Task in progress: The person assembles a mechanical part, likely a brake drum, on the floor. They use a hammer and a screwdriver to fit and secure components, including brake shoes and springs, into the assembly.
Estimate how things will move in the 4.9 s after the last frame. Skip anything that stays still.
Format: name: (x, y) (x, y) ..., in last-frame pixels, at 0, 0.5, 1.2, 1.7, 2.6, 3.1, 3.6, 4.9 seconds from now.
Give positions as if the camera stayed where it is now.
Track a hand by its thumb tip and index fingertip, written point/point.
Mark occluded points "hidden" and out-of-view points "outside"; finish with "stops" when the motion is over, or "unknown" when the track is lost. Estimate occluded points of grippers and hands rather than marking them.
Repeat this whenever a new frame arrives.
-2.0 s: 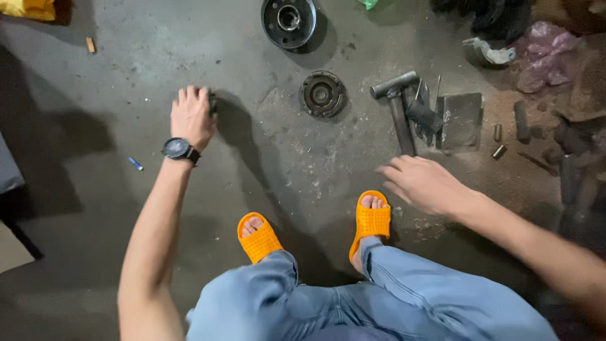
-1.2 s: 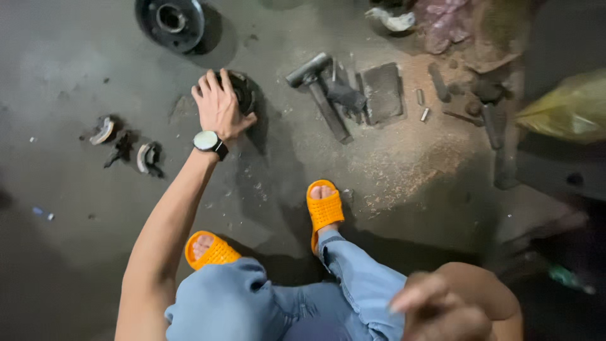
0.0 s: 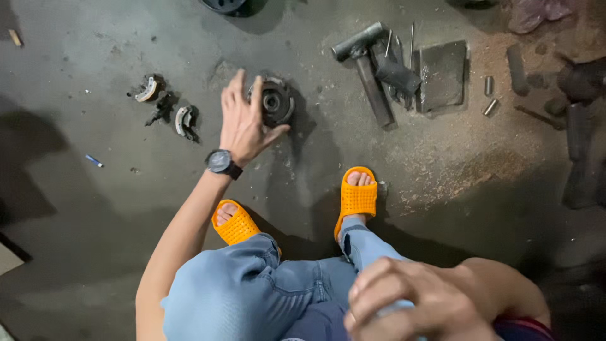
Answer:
round black clutch hub plate: (271, 101) (272, 100) (273, 102) (275, 121) (272, 122) (273, 113) (272, 121) (275, 120)
pry tool with thick black handle: (398, 76) (398, 76) (379, 109) (309, 123) (295, 114) (292, 107) (301, 122) (331, 145)
left hand: (286, 127)/(257, 78) (242, 133)/(216, 112) (262, 115)/(268, 86) (289, 146)/(266, 108) (287, 142)/(266, 107) (284, 108)/(272, 107) (282, 108)/(270, 105) (292, 139)/(272, 98)
right hand: outside/(363, 339) (389, 89)/(403, 59) (350, 113)/(363, 96) (302, 122)/(293, 105) (296, 118)/(289, 112) (309, 107)/(294, 105) (293, 111)/(291, 110) (320, 139)/(317, 131)

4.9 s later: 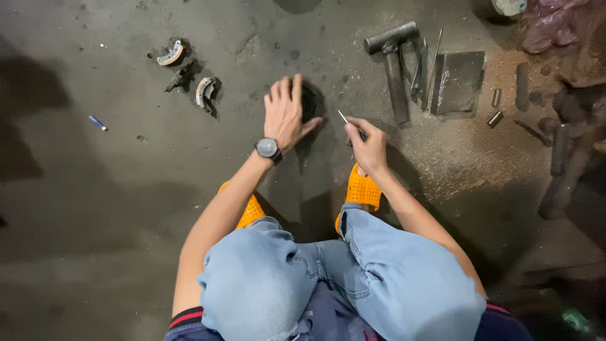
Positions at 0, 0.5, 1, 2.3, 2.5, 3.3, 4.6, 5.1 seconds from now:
pry tool with thick black handle: (357, 134) (327, 101) (326, 98) (355, 160) (353, 171) (350, 135) (327, 99) (324, 92)
left hand: (313, 124)/(303, 80) (313, 131)/(286, 89) (315, 127)/(287, 88) (307, 95)/(309, 93) (302, 87)/(303, 85) (314, 129)/(287, 85) (312, 130)/(287, 97) (313, 96)/(306, 91)
right hand: (347, 126)/(344, 118) (324, 101)/(324, 101) (324, 100)/(326, 99) (343, 134)/(340, 136) (339, 147)/(335, 148) (337, 129)/(338, 120) (324, 101)/(322, 94) (331, 102)/(323, 95)

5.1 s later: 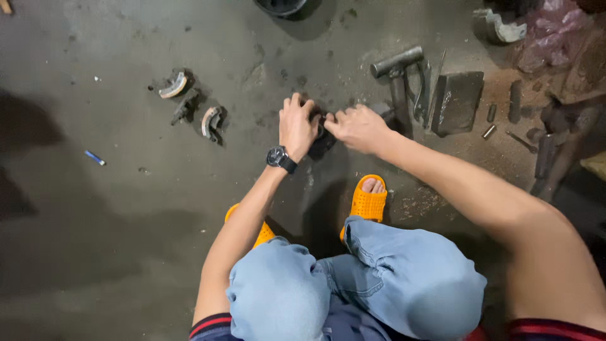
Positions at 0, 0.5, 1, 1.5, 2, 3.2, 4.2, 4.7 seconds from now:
round black clutch hub plate: (318, 130) (321, 127) (323, 130) (320, 130) (319, 130) (319, 135) (318, 145) (317, 139)
steel hammer: (399, 83) (399, 83) (399, 83) (399, 83) (401, 84) (339, 158) (391, 157) (350, 164)
pry tool with thick black handle: (333, 119) (335, 127) (374, 152) (384, 164) stops
left hand: (319, 118)/(312, 114) (319, 117)/(315, 106) (317, 120)/(320, 115) (309, 123)/(319, 117) (296, 116)/(299, 108) (320, 157)/(307, 116) (275, 74)/(267, 72) (319, 159)/(305, 118)
right hand: (339, 127)/(332, 120) (333, 121)/(331, 123) (358, 148)/(369, 137) (380, 131)/(383, 124) (392, 109)/(408, 93) (341, 172)/(341, 150) (384, 168)/(395, 150) (351, 177)/(355, 156)

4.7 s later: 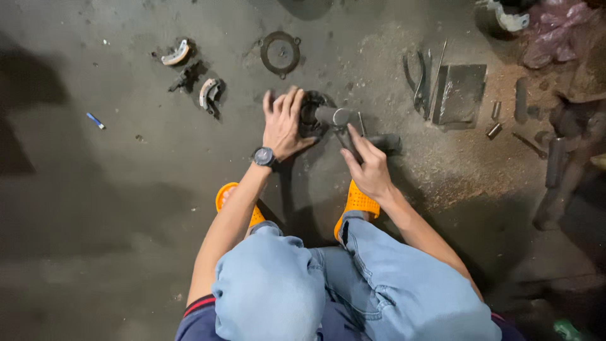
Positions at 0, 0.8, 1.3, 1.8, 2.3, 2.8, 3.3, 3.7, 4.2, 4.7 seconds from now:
round black clutch hub plate: (313, 113) (327, 101) (327, 101) (324, 107) (315, 114) (313, 122) (314, 107) stops
steel hammer: (342, 131) (345, 108) (393, 52) (392, 58) stops
dark curved clutch shoe: hidden hidden hidden hidden hidden hidden hidden (305, 112) (283, 90) (274, 94)
dark curved clutch shoe: hidden hidden hidden hidden hidden hidden hidden (321, 127) (329, 109) (315, 127)
left hand: (316, 138)/(302, 89) (331, 125)/(303, 66) (315, 103)/(305, 81) (319, 113)/(305, 106) (314, 112)/(293, 115) (308, 115)/(289, 118) (303, 117)/(295, 120) (309, 116)/(305, 114) (293, 98)/(285, 87) (317, 132)/(310, 119)
right hand: (344, 149)/(348, 126) (347, 136)/(354, 107) (384, 78)/(393, 62) (333, 109)/(345, 99) (324, 114)/(334, 108) (317, 119)/(329, 111) (336, 89)/(344, 81) (324, 110)/(316, 118) (324, 119)/(328, 112) (323, 121)/(326, 118)

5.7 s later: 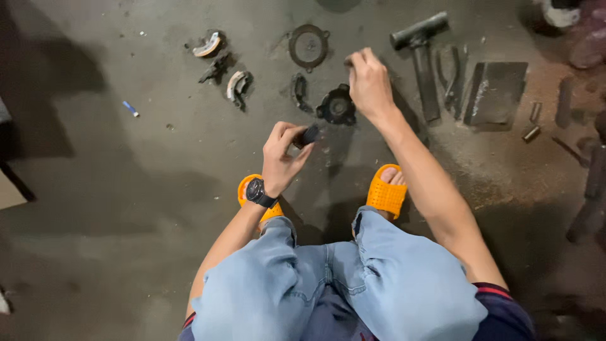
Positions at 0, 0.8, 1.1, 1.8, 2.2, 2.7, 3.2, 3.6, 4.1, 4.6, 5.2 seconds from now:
thin metal pick: (475, 68) (475, 68) (439, 84) (332, 132) (377, 107) (425, 80) (352, 103) (326, 124) hidden hidden (367, 95)
dark curved clutch shoe: (376, 78) (376, 78) (376, 78) (376, 78) (376, 78) (376, 78) (376, 78) (376, 78) (376, 78) (378, 77) (330, 107)
dark curved clutch shoe: (300, 92) (300, 92) (300, 92) (300, 92) (300, 92) (300, 92) (303, 102) (313, 119) (305, 121) (313, 95) (297, 94)
dark curved clutch shoe: (305, 137) (322, 139) (317, 129) (318, 129) (314, 147) (278, 95) (267, 106) stops
small dark spring: (349, 61) (356, 35) stops
left hand: (312, 141)/(307, 130) (318, 142)/(324, 129) (309, 131)/(318, 117) (317, 132)/(323, 117) (323, 159)/(320, 139) (292, 99)/(276, 93) (309, 108)/(308, 90) (316, 126)/(316, 108) (322, 131)/(313, 115) (321, 101)/(320, 90) (340, 116)/(332, 99)
right hand: (354, 69)/(348, 65) (478, 93)/(479, 88) (471, 49)/(495, 48) (339, 132)/(338, 130) (322, 160)/(336, 151) (364, 73)/(373, 70) (358, 102)/(354, 98) (331, 123)/(329, 122) (342, 123)/(353, 120) (375, 87)/(387, 77) (359, 103)/(361, 97)

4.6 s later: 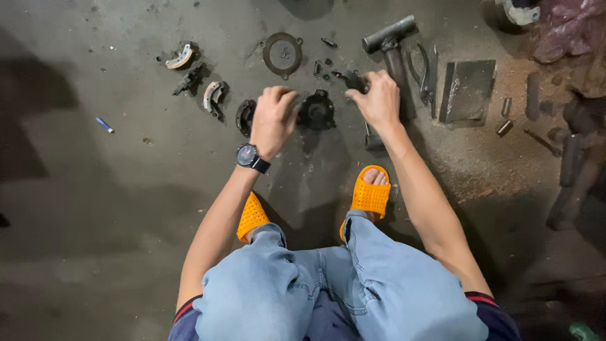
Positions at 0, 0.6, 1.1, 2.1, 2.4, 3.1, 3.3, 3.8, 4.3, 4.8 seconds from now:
thin metal pick: hidden (342, 100) (312, 126) (365, 89) hidden hidden hidden hidden (379, 106) (379, 106)
dark curved clutch shoe: (354, 81) (307, 114) (292, 124) (295, 125) (290, 126) (301, 153) (299, 149) (293, 151) (326, 127) hidden
dark curved clutch shoe: (290, 102) (274, 102) stops
left hand: (298, 108)/(297, 97) (317, 122)/(309, 106) (309, 130)/(293, 123) (295, 128)/(293, 113) (290, 129)/(292, 110) (308, 163)/(304, 139) (310, 161)/(305, 148) (302, 160)/(300, 146) (319, 134)/(323, 113) (279, 107)/(262, 95)
right hand: (351, 91)/(363, 81) (335, 109)/(337, 102) (310, 137)/(310, 127) (345, 72)/(345, 75) (330, 123)/(326, 120) (305, 161)/(313, 153) (305, 171)/(321, 166) (359, 91)/(352, 77) (336, 135)/(336, 129) outside

